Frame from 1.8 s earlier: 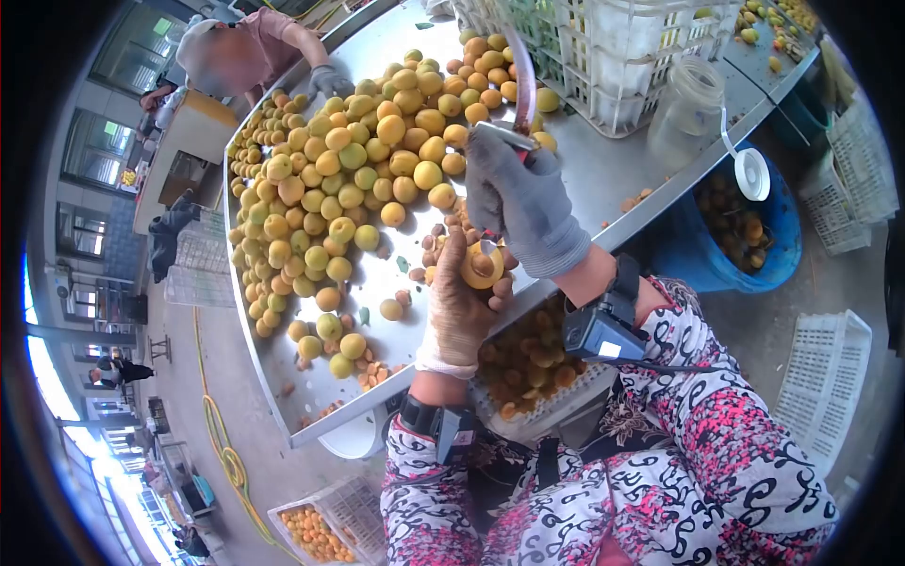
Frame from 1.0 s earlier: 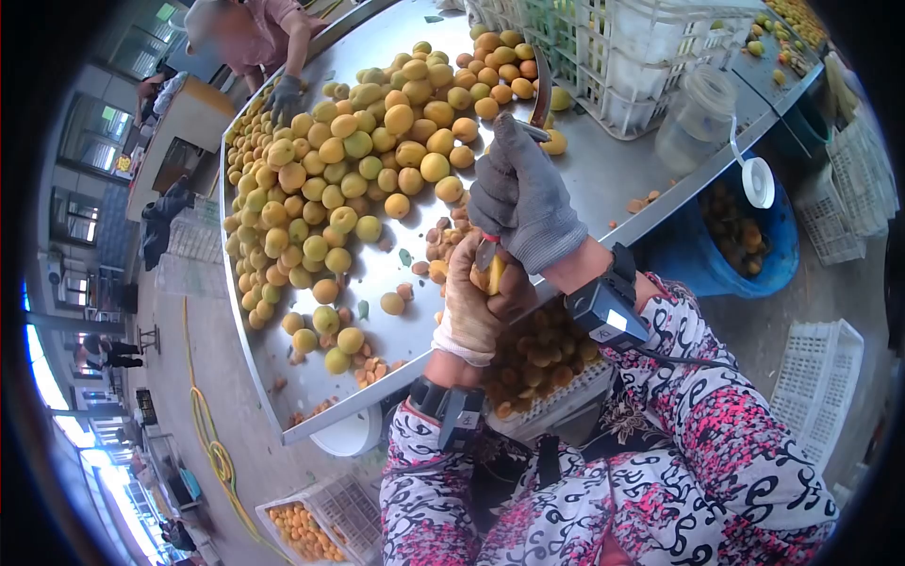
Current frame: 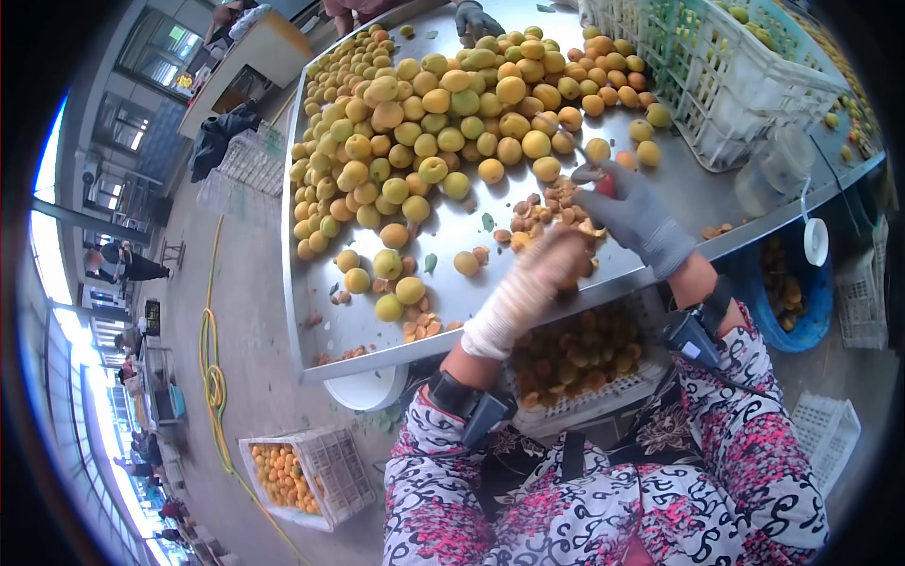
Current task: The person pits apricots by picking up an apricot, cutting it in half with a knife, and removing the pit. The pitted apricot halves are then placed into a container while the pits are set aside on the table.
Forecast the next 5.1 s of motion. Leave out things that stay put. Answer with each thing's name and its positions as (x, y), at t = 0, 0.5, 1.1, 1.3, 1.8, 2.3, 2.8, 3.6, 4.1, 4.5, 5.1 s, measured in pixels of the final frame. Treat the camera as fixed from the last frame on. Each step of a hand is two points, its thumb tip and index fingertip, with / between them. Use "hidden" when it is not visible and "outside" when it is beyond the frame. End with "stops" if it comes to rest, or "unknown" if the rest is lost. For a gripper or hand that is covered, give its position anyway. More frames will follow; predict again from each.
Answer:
red-handled curved knife: (597, 173) (579, 182) (557, 191) (560, 188) (555, 194) (555, 198) (563, 190) (573, 186) (565, 188) (549, 204) (547, 203)
yellow-green apricot: (387, 263) (421, 245) (488, 213) (501, 206) (515, 218) (511, 215) (518, 220) (507, 225) (511, 218) (509, 223) (505, 229)
left hand: (574, 251)/(587, 243) (406, 255)/(378, 243) (457, 189)/(496, 185) (458, 182)/(509, 176) (491, 199)/(519, 192) (534, 222)/(511, 186) (546, 229)/(511, 188) (532, 245)/(503, 193) (533, 241)/(509, 188) (489, 215)/(519, 193) (506, 224)/(516, 208)
right hand: (576, 191)/(578, 179) (569, 185)/(569, 193) (555, 203)/(550, 212) (559, 198)/(549, 209) (545, 209)/(544, 223) (551, 207)/(539, 213) (562, 202)/(537, 205) (569, 210)/(562, 219) (558, 197)/(547, 201) (545, 204)/(539, 224) (562, 239)/(540, 211)

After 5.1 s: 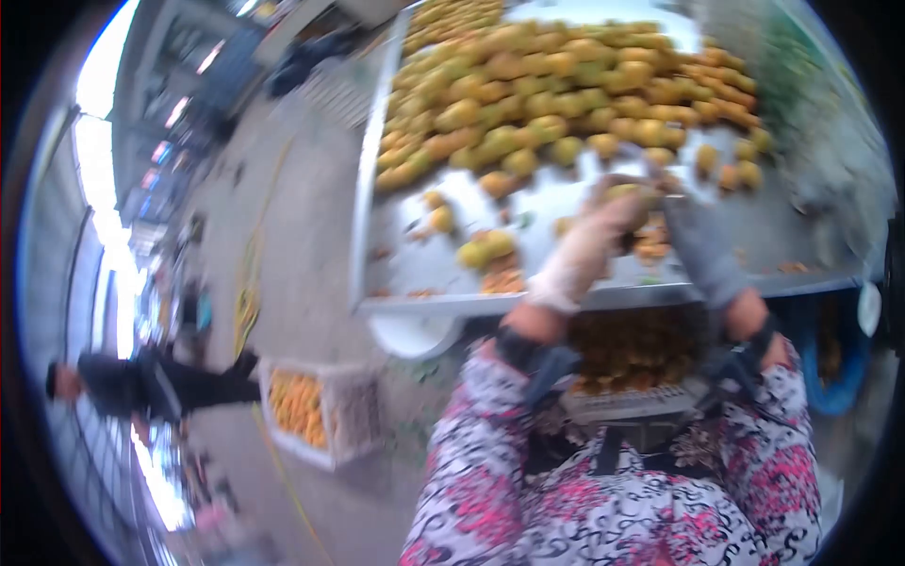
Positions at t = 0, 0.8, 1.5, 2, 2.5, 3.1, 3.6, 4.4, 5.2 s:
red-handled curved knife: (662, 191) (672, 187) (636, 213) hidden hidden hidden hidden (638, 215) hidden
yellow-green apricot: (629, 202) (610, 185) (621, 177) (616, 181) (609, 171) (609, 170) (630, 170) (634, 186) (608, 193)
left hand: (632, 198)/(640, 186) (589, 171)/(611, 152) (612, 171)/(619, 147) (626, 177)/(628, 162) (613, 167)/(620, 144) (589, 165)/(626, 145) (617, 166)/(652, 173) (622, 156)/(641, 165) (605, 171)/(600, 163)
right hand: (667, 230)/(655, 196) (662, 200)/(662, 195) (628, 244)/(630, 211) (649, 214)/(649, 195) (658, 202)/(647, 185) (649, 220)/(647, 194) (632, 229)/(631, 215) (628, 227)/(632, 199) (629, 231)/(627, 217)

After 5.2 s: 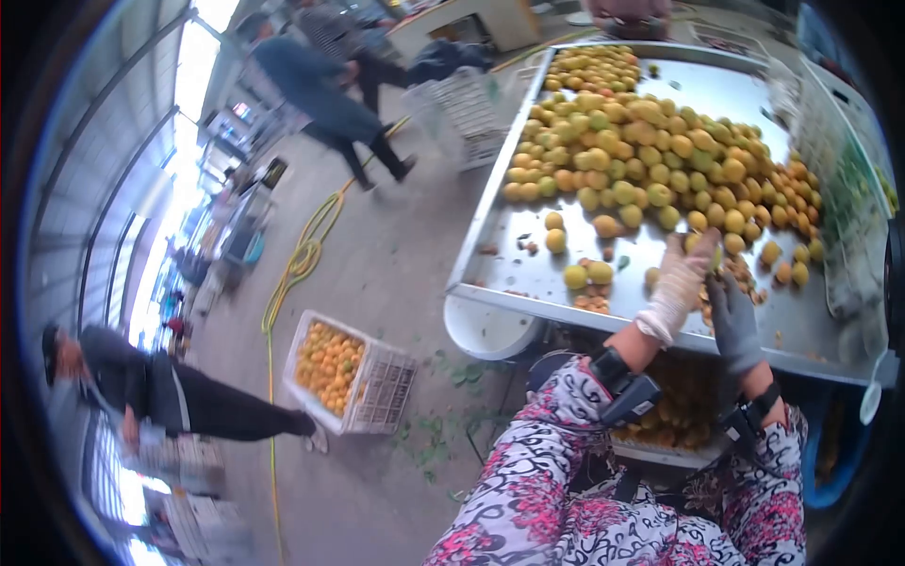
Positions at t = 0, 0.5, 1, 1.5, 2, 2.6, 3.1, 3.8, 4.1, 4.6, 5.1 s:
yellow-green apricot: (706, 252) (652, 365) (603, 448) (579, 475) (549, 452) (629, 385) (612, 414) (565, 435) (548, 451) (538, 452) (542, 456)
left hand: (711, 234)/(704, 230) (662, 367)/(658, 348) (610, 462)/(615, 429) (578, 483)/(589, 454) (536, 456)/(559, 428) (636, 387)/(639, 368) (615, 420)/(616, 396) (561, 442)/(570, 409) (545, 460)/(557, 422) (531, 459)/(538, 424) (535, 465)/(546, 428)
right hand: (713, 284)/(711, 275) (669, 402)/(660, 397) (612, 484)/(630, 465) (597, 494)/(598, 486) (560, 481)/(569, 479) (648, 411)/(638, 403) (630, 439)/(633, 432) (572, 473)/(597, 457) (562, 479)/(590, 463) (567, 466)/(583, 460) (565, 474)/(579, 467)

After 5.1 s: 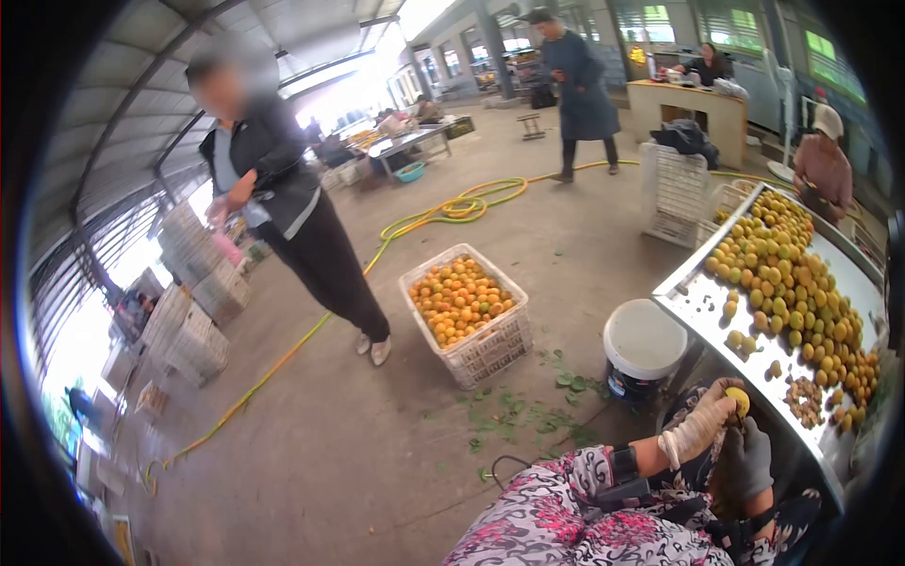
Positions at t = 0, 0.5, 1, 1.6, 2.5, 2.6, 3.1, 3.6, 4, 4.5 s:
red-handled curved knife: hidden (799, 415) (824, 382) (824, 377) (818, 376) (816, 376) (814, 377) (836, 373) (838, 378) (831, 376)
yellow-green apricot: (735, 402) (804, 393) (828, 365) (831, 362) (819, 357) (816, 361) (816, 348) (828, 379) (827, 380) hidden
left hand: (735, 402)/(743, 384) (806, 390)/(810, 373) (828, 359)/(833, 354) (836, 355)/(831, 357) (824, 359)/(820, 349) (819, 363)/(817, 350) (817, 349)/(818, 336) (820, 389)/(837, 362) (821, 388)/(836, 365) (818, 383)/(828, 359)
right hand: (733, 429)/(737, 431) (795, 418)/(797, 409) (822, 384)/(821, 386) (823, 378)/(817, 387) (817, 379)/(813, 380) (814, 381)/(811, 382) (812, 380)/(813, 384) (826, 371)/(829, 367) (833, 372)/(830, 369) (826, 374)/(822, 365)

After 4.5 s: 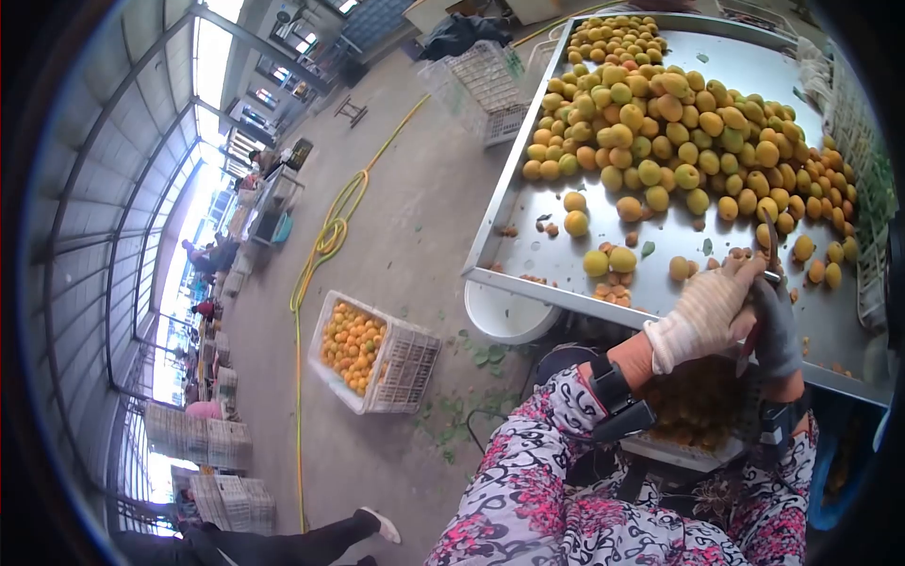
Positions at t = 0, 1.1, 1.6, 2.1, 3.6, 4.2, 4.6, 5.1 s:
red-handled curved knife: (772, 276) (775, 292) (786, 272) (792, 265) (808, 278) (751, 310) (739, 321) (746, 320)
yellow-green apricot: hidden (753, 292) (769, 283) hidden (763, 263) (731, 260) (721, 253) (725, 254)
yellow apricot half: hidden hidden hidden hidden (788, 294) (743, 346) (732, 358) (720, 350)
left hand: (744, 310)/(754, 259) (750, 304)/(767, 273) (769, 290)/(787, 261) (782, 299)/(787, 262) (766, 255)/(771, 241) (727, 226)/(744, 239) (720, 220)/(735, 232) (723, 221)/(739, 234)
right hand: (759, 281)/(749, 258) (762, 291)/(756, 278) (778, 272)/(768, 258) (790, 271)/(779, 249) (800, 273)/(787, 273) (737, 322)/(733, 329) (728, 331)/(720, 333) (730, 329)/(719, 331)

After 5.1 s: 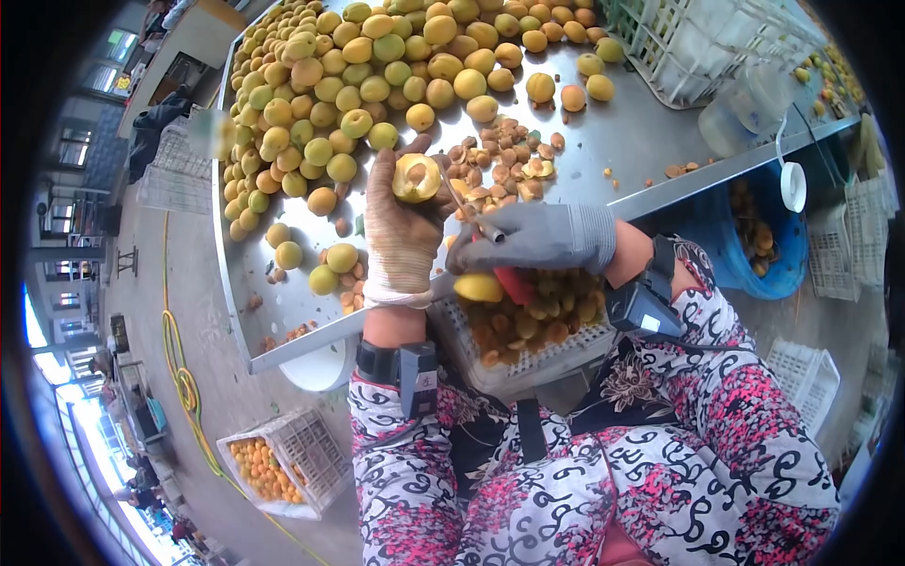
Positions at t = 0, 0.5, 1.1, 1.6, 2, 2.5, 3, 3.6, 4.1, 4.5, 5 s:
red-handled curved knife: (488, 231) (467, 182) (471, 186) (625, 42) (587, 57) (579, 50) (602, 67) (604, 68) (616, 66) (602, 72) (477, 133)
yellow-green apricot: (416, 178) hidden hidden (465, 185) (500, 184) (497, 189) (502, 182) (506, 181) (499, 189) (506, 204) hidden
left hand: (382, 151)/(423, 143) (459, 180)/(448, 145) (467, 173)/(467, 140) (429, 146)/(480, 138) (466, 148)/(498, 147) (469, 150)/(497, 149) (474, 147)/(497, 140) (474, 143)/(503, 140) (495, 157)/(497, 151) (498, 158)/(523, 162) (516, 171)/(512, 151)
right hand: (467, 261)/(467, 264) (460, 193)/(464, 165) (476, 194)/(486, 169) (587, 29)/(593, 77) (536, 47)/(528, 67) (532, 48)/(514, 38) (544, 40)/(528, 57) (545, 42)/(543, 73) (572, 35)/(573, 92) (541, 45)/(553, 107) (435, 128)/(462, 143)

